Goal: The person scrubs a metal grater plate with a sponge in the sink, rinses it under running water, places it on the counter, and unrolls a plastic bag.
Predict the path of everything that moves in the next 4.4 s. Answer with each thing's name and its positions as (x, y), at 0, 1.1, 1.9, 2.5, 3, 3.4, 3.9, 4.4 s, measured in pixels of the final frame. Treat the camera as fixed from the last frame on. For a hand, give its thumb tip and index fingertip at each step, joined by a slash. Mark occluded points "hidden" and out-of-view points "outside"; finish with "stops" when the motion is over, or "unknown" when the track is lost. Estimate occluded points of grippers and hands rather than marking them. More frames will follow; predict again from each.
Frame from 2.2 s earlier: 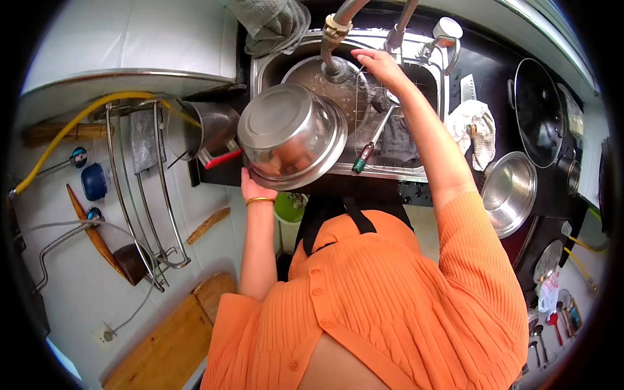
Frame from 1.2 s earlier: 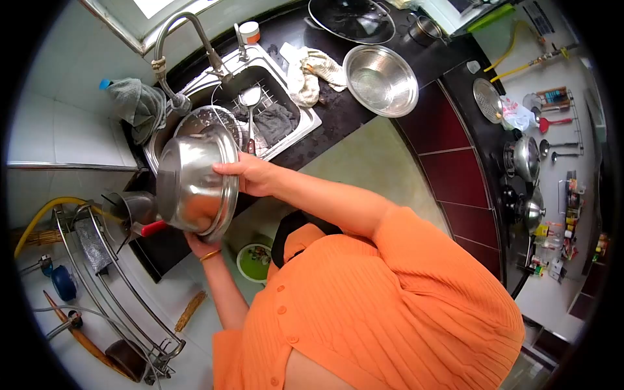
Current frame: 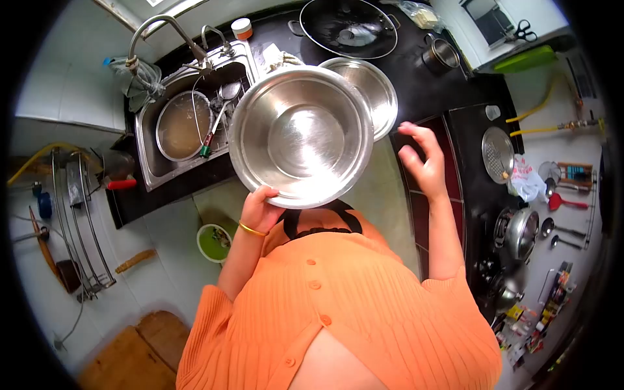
solid steel basin: (301, 137) (306, 112) (404, 148) hidden hidden hidden hidden hidden
perforated steel colander bowl: (369, 94) (446, 128) (425, 141) (490, 151) (484, 116) (486, 103) (511, 104) (511, 104)
round metal grater plate: (497, 155) (497, 155) (497, 155) (497, 155) (497, 155) (497, 155) (499, 155) (512, 149)
left hand: (273, 191)/(285, 175) (271, 144)/(281, 135) (368, 152)/(374, 149) (441, 158)/(444, 151) (416, 116)/(414, 114) (424, 93)/(420, 94) (433, 91)/(426, 92) (446, 96)/(439, 98)
right hand: (403, 150)/(406, 128) (456, 178)/(453, 177) (437, 187)/(433, 187) (465, 183)/(463, 183) (465, 142)/(463, 144) (468, 128)/(464, 132) (494, 178)/(487, 181) (506, 176)/(504, 174)

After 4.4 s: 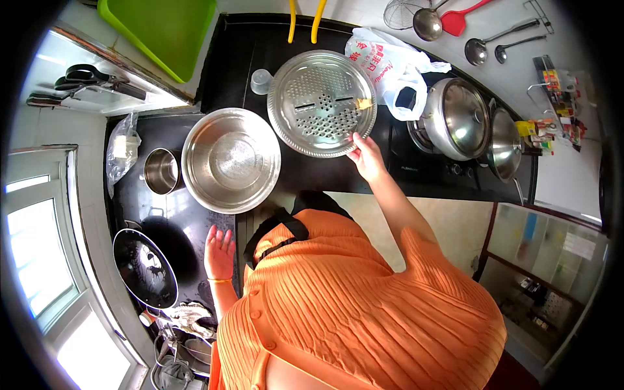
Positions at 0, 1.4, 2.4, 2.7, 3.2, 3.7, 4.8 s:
round metal grater plate: (322, 103) (220, 168) (222, 166) (217, 205) (256, 353) (276, 381) (215, 366)
small piece of ginger: (364, 103) (245, 144) hidden hidden (284, 272) hidden hidden
dark gray scrubbing cloth: hidden hidden hidden hidden (213, 340) (213, 340) (212, 367)
left hand: (210, 240)/(213, 227) (216, 229)/(215, 222) (208, 205)/(209, 204) (216, 254)/(214, 241) (285, 362)/(278, 357) (300, 380)/(296, 380) (224, 374)/(221, 366)
right hand: (357, 135)/(353, 135) (261, 151)/(264, 142) (302, 121)/(300, 108) (273, 123)/(266, 116) (233, 309)/(230, 308) (231, 354)/(230, 349) (208, 372)/(207, 368)

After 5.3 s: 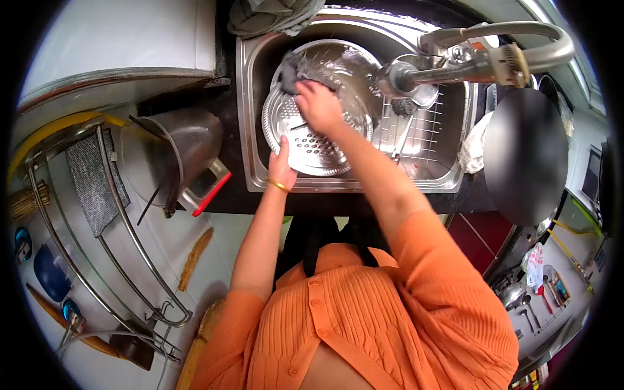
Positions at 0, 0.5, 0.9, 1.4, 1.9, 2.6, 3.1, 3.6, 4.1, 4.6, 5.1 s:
dark gray scrubbing cloth: (298, 76) (286, 102) (342, 123) (326, 81) (306, 117) (304, 112) (336, 135) (286, 102) (339, 130) (330, 86) (285, 100)
left hand: (284, 137)/(293, 132) (269, 132)/(285, 124) (269, 131)/(284, 124) (267, 132)/(280, 125) (269, 132)/(281, 124) (266, 132)/(280, 123) (262, 131)/(282, 120) (263, 131)/(277, 123) (263, 131)/(277, 121) (264, 133)/(276, 126) (264, 134)/(272, 126)
right hand: (299, 100)/(301, 84) (290, 127)/(284, 119) (334, 150)/(329, 136) (330, 90)/(329, 80) (317, 138)/(308, 128) (295, 135)/(290, 125) (354, 148)/(348, 147) (283, 119)/(274, 109) (336, 150)/(333, 141) (338, 92)/(336, 81) (287, 110)/(277, 100)

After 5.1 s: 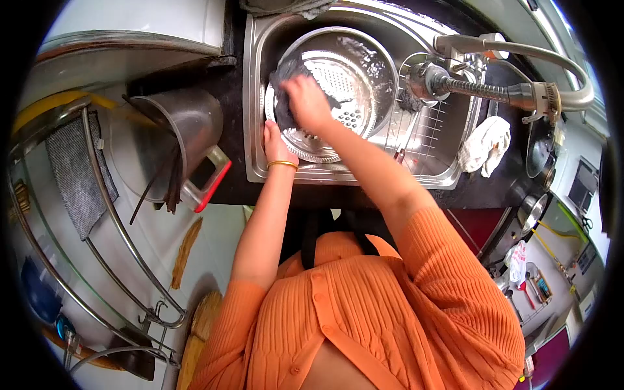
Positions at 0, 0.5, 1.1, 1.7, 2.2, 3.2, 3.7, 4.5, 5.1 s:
round metal grater plate: (320, 107) (320, 106) (320, 108) (321, 104) (330, 89) (325, 93) (316, 96) (306, 115) (312, 139)
dark gray scrubbing cloth: (292, 86) (306, 115) (350, 121) (338, 134) (362, 92) (287, 78) (347, 66) (329, 110) hidden
left hand: (267, 120)/(274, 112) (267, 120)/(275, 111) (266, 120)/(276, 111) (268, 119)/(275, 111) (279, 111)/(288, 102) (300, 114)/(293, 96) (298, 125)/(290, 101) (270, 130)/(277, 115) (265, 174)/(267, 149)
right hand: (295, 97)/(285, 85) (307, 138)/(299, 125) (346, 140)/(351, 128) (356, 148)/(343, 144) (363, 97)/(356, 93) (278, 93)/(274, 84) (342, 65)/(346, 58) (337, 130)/(330, 114) (361, 109)/(356, 93)

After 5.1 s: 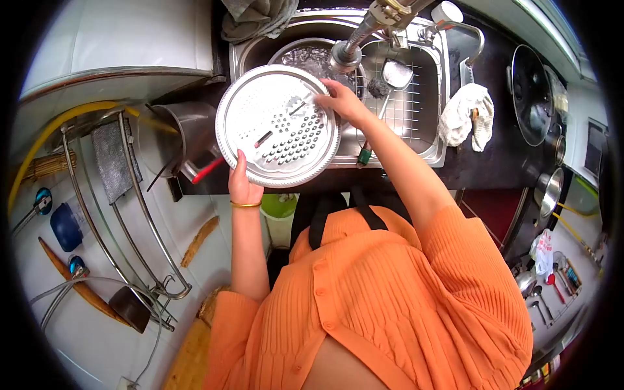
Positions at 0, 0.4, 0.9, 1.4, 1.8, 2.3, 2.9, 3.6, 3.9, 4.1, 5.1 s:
round metal grater plate: (278, 126) (296, 126) (306, 133) (292, 102) (308, 96) (325, 88) (322, 94) (305, 90) (307, 93) (289, 97) (260, 113)
flexible faucet spray head: (344, 57) (344, 57) (344, 57) (344, 57) (342, 57) (300, 78) (301, 75) (318, 81) (336, 76) (355, 56) (348, 57)
left hand: (239, 151)/(244, 136) (237, 149)/(248, 130) (277, 174)/(282, 163) (246, 118)/(258, 114) (261, 104)/(270, 94) (283, 76)/(291, 68) (294, 69)/(292, 65) (261, 93)/(272, 84) (278, 101)/(274, 86) (246, 104)/(251, 92) (216, 129)/(225, 114)
right hand: (317, 97)/(316, 87) (337, 92)/(340, 89) (324, 80)/(328, 82) (379, 36)/(387, 24) (333, 66)/(335, 37) (312, 68)/(312, 54) (313, 63)/(311, 52) (323, 70)/(322, 58) (342, 68)/(338, 53) (372, 56)/(364, 51) (308, 86)/(310, 84)

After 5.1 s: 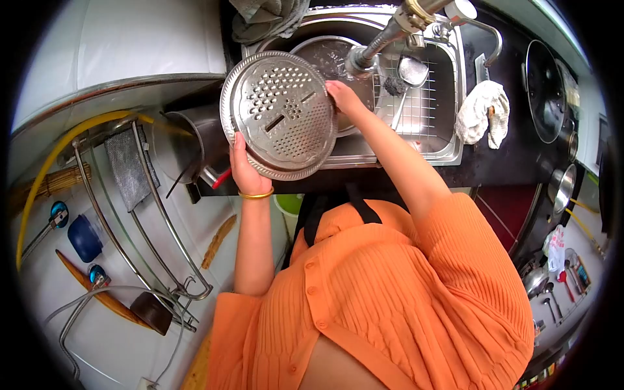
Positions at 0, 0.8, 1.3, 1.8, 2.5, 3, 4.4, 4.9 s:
round metal grater plate: (278, 115) (300, 135) (307, 136) (293, 129) (260, 137) (263, 131) (287, 110) (298, 114)
dark gray scrubbing cloth: hidden hidden hidden hidden hidden hidden (318, 134) (333, 130)
left hand: (235, 135)/(243, 119) (247, 150)/(250, 128) (253, 158)/(253, 128) (257, 169)/(246, 138) (218, 168)/(228, 146) (229, 158)/(237, 141) (259, 137)/(265, 127) (266, 131)/(273, 125)
right hand: (325, 86)/(326, 83) (363, 107)/(353, 108) (379, 127)/(369, 112) (367, 111)/(360, 98) (339, 111)/(339, 110) (317, 107)/(325, 88) (306, 144)/(311, 138) (328, 128)/(333, 124)

